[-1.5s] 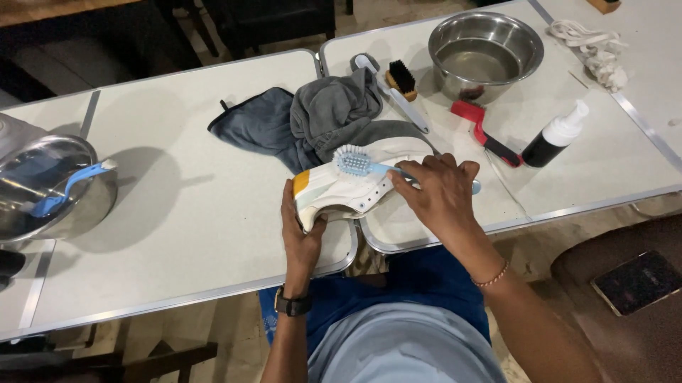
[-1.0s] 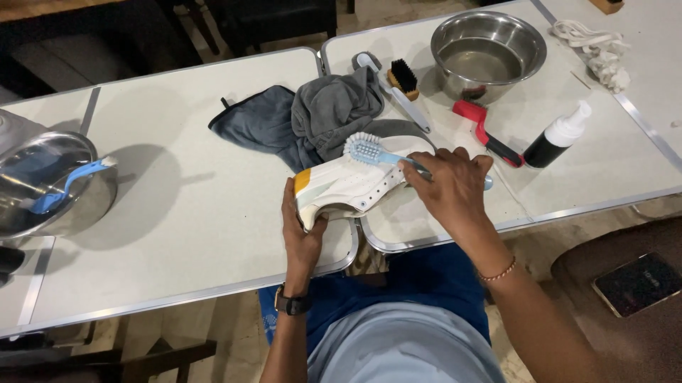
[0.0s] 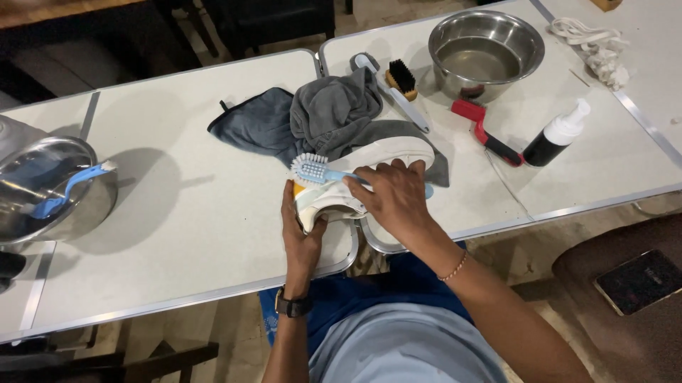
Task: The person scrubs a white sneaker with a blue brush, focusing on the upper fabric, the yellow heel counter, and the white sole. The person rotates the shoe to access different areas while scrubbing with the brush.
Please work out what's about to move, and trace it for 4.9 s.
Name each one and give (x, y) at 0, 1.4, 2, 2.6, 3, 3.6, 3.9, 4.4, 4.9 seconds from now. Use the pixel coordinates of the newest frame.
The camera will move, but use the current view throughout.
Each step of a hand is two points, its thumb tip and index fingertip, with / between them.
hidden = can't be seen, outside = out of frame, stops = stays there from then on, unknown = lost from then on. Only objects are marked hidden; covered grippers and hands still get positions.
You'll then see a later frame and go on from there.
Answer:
light blue scrub brush with white bristles: (355, 179) (377, 174) (381, 179) (425, 173) (432, 179) (433, 199) (424, 205) (418, 215) (417, 213)
left hand: (325, 216)/(287, 182) (326, 217)/(285, 181) (325, 218)/(285, 181) (324, 211)/(284, 177) (323, 206)/(286, 175) (328, 201)/(294, 164) (321, 207)/(288, 167) (321, 216)/(280, 185) (317, 215)/(278, 186)
right hand: (347, 185)/(358, 184) (377, 178)/(387, 185) (388, 184)/(397, 191) (433, 183)/(432, 193) (436, 188)/(436, 189) (432, 197)/(428, 205) (423, 211)/(422, 217) (408, 220)/(421, 237) (407, 219)/(410, 218)

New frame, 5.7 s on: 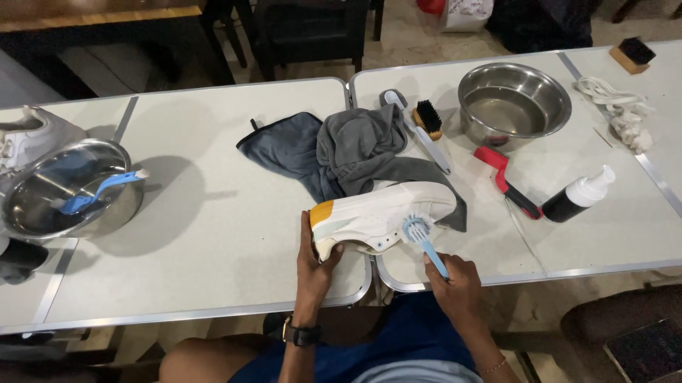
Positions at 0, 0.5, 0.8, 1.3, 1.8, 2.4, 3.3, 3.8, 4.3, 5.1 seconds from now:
white sneaker with yellow heel: (379, 215) (381, 217) (381, 218) (384, 221) (390, 237) (388, 239) (381, 224) (361, 185) (361, 194) (376, 212)
light blue scrub brush with white bristles: (435, 259) (439, 253) (450, 248) (468, 247) (486, 245) (449, 235) (453, 224) (435, 205) stops
left hand: (342, 246)/(302, 211) (340, 245)/(306, 207) (341, 248)/(307, 208) (347, 232)/(322, 212) (355, 259)/(321, 217) (360, 258)/(318, 218) (358, 257)/(317, 215) (342, 216)/(308, 176) (306, 212)/(314, 182) (344, 216)/(339, 218)
right hand: (425, 260)/(430, 271) (429, 264)/(438, 282) (442, 260)/(437, 262) (468, 272)/(463, 253) (489, 259)/(489, 258) (461, 240)/(463, 245) (472, 232)/(460, 215) (447, 226)/(442, 199) (438, 227)/(436, 203) (438, 230)/(439, 208)

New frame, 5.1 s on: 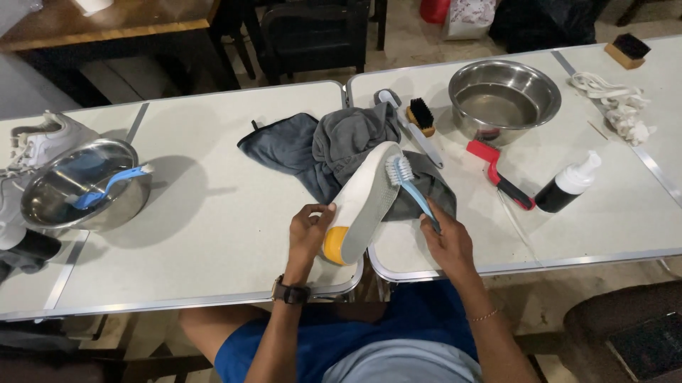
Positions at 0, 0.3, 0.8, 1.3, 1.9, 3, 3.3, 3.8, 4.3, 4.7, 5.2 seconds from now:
white sneaker with yellow heel: (363, 202) (366, 186) (371, 186) stops
light blue scrub brush with white bristles: (419, 198) (427, 195) (424, 194) (394, 215) (405, 208) (398, 217) (396, 219) (391, 219) (407, 191) (389, 208) (385, 204)
left hand: (331, 205)/(328, 209) (330, 178)/(323, 181) (336, 177)/(332, 176) (332, 178)/(329, 173) (331, 177)/(330, 174) (326, 174)/(325, 172) (326, 175)/(325, 172) (327, 175)/(327, 174) (332, 180)/(332, 177) stops
right hand: (423, 219)/(425, 198) (429, 219)/(432, 199) (427, 218)/(431, 196) (404, 228)/(401, 217) (412, 220)/(420, 220) (404, 223)/(413, 233) (400, 224)/(410, 232) (399, 227)/(411, 231) (402, 193)/(430, 194) (383, 212)/(408, 205) (381, 207)/(406, 202)

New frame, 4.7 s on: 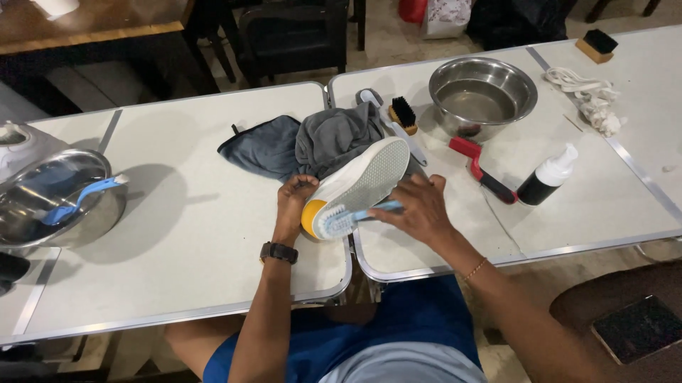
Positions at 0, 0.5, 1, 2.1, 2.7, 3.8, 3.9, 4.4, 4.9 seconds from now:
light blue scrub brush with white bristles: (375, 210) (371, 205) (392, 186) (402, 179) (416, 174) (397, 182) (410, 170) (399, 191) (385, 188)
right hand: (369, 214)/(394, 205) (367, 209)/(392, 202) (389, 188)/(415, 190) (401, 177)/(423, 201) (421, 174)/(437, 203) (402, 183)/(421, 213) (413, 168)/(427, 200) (402, 194)/(427, 218) (382, 183)/(405, 194)

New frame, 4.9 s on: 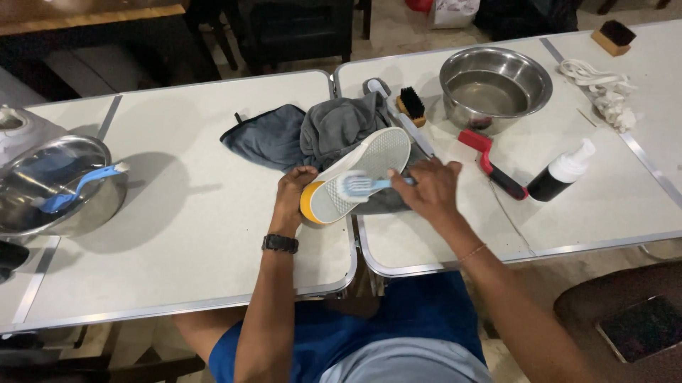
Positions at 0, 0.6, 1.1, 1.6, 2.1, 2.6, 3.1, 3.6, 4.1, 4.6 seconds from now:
light blue scrub brush with white bristles: (393, 182) (369, 196) (374, 186) (384, 185) (394, 183) (399, 177) (414, 161) (415, 159) (428, 157) (417, 160)
right hand: (390, 176)/(413, 188) (366, 178)/(385, 191) (369, 168)/(386, 182) (383, 168)/(399, 181) (390, 169)/(405, 183) (394, 161)/(406, 177) (417, 147)/(426, 165) (418, 142)/(425, 165) (435, 143)/(441, 168) (423, 146)/(432, 172)

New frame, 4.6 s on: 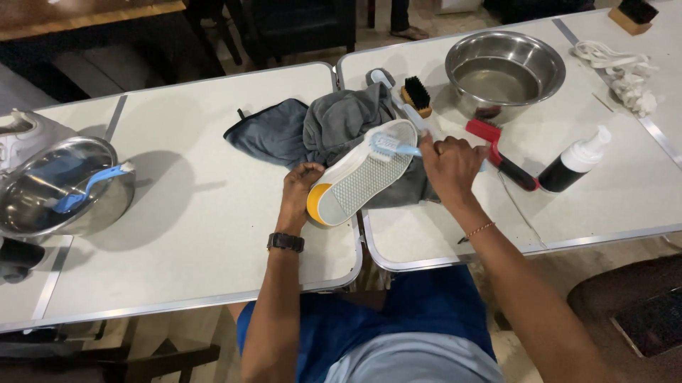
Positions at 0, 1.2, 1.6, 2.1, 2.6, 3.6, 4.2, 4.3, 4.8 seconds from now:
white sneaker with yellow heel: (362, 172) (368, 176) (375, 182) (375, 185) (369, 184) stops
light blue scrub brush with white bristles: (421, 152) (433, 153) (443, 156) (421, 170) (423, 175) (424, 161) (380, 203) (394, 184) (424, 165)
left hand: (322, 169)/(321, 167) (328, 179)/(328, 178) (337, 190)/(339, 189) (347, 198)/(344, 189) (353, 213)/(294, 194) (371, 229)/(298, 202) (369, 228)/(301, 202) stops
right hand: (427, 138)/(436, 165) (440, 133)/(446, 164) (449, 133)/(461, 161) (426, 144)/(439, 166) (430, 150)/(441, 172) (435, 140)/(442, 164) (381, 174)/(396, 197) (396, 160)/(409, 179) (432, 140)/(441, 164)

